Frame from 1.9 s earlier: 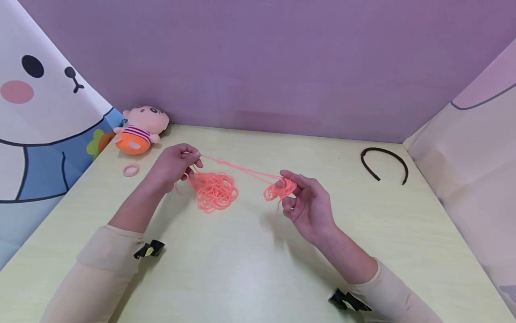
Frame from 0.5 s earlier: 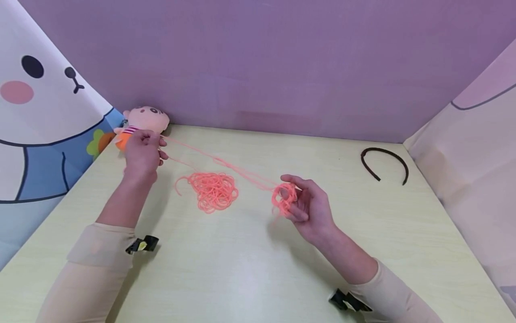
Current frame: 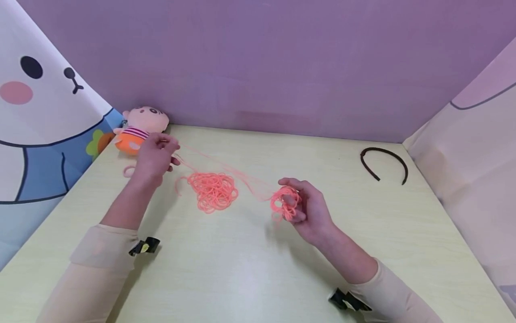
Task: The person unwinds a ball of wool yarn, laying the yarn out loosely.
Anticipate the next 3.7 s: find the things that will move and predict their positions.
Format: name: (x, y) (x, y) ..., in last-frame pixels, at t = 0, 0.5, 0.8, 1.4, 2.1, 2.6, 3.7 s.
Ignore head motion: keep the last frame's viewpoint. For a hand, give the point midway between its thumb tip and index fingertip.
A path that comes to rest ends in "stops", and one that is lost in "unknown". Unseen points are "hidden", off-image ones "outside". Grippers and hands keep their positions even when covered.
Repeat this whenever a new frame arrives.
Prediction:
coral pink yarn: (216, 191) (197, 179) (210, 182) (225, 201) (218, 194) stops
left hand: (173, 140) (247, 185) (256, 203) (247, 186) (229, 163) (205, 147) (151, 127)

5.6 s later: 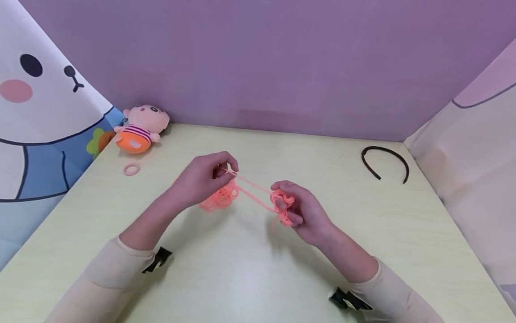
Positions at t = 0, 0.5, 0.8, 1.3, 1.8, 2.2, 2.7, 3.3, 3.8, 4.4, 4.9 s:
coral pink yarn: (220, 196) (217, 190) (217, 190) (216, 190) (216, 190) (217, 190) (217, 190) (206, 181) (192, 177) (216, 190) (216, 190)
left hand: (234, 175) (223, 166) (212, 154) (179, 132) (140, 119) (119, 115) (190, 147) (259, 194) (247, 187) (212, 149) (182, 129)
right hand: (276, 188) (284, 182) (286, 179) (285, 181) (286, 181) (286, 181) (282, 184) stops

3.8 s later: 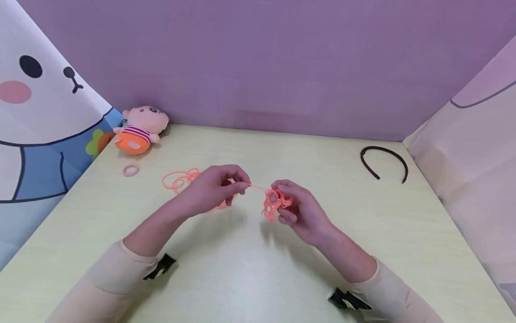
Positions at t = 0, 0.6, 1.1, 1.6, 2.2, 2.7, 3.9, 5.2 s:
coral pink yarn: (191, 178) (216, 190) (215, 190) (215, 190) (215, 190) (218, 196) (215, 190) (216, 190)
left hand: (246, 188) (211, 149) (181, 130) (154, 124) (159, 128) (233, 171) (205, 150) (216, 169)

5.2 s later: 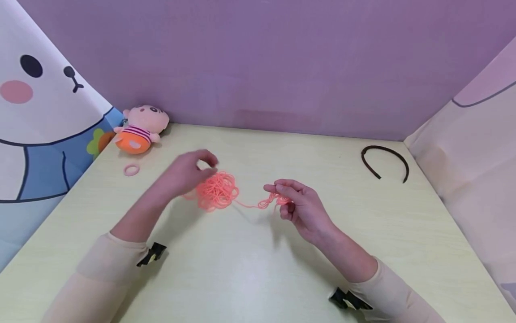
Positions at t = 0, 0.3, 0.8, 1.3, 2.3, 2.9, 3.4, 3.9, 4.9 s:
coral pink yarn: (216, 190) (207, 180) (220, 198) (217, 191) (226, 191) (199, 177) (206, 182) (219, 197) (216, 190)
left hand: (216, 169) (250, 213) (225, 189) (211, 163) (240, 189) (243, 201) (255, 207) (233, 181) (204, 153)

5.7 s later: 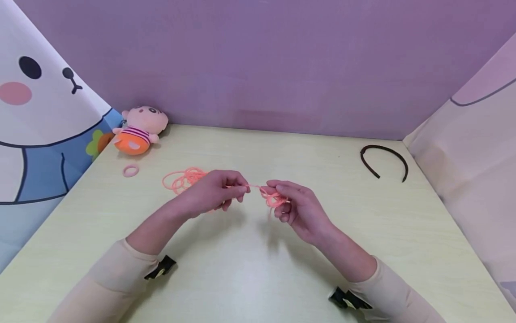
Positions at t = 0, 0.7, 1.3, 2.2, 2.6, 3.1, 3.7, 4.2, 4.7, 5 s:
coral pink yarn: (193, 178) (215, 191) (218, 196) (219, 197) (216, 192) (215, 191) (214, 191) (203, 182) (219, 197) (215, 191)
left hand: (246, 192) (209, 154) (229, 172) (236, 175) (219, 159) (188, 145) (206, 162) (255, 203) (234, 179) (217, 166)

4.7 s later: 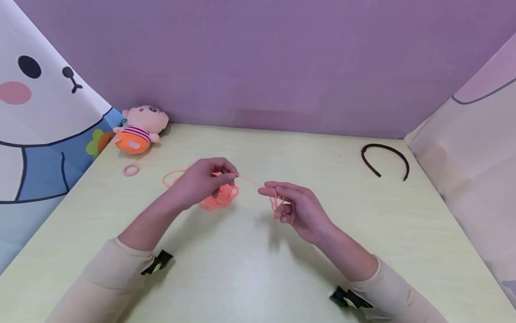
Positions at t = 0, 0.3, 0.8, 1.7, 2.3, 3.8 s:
coral pink yarn: (219, 196) (215, 191) (214, 190) (198, 180) (216, 192) (203, 184)
left hand: (235, 178) (218, 166) (200, 164) (247, 198) (215, 167) (261, 203)

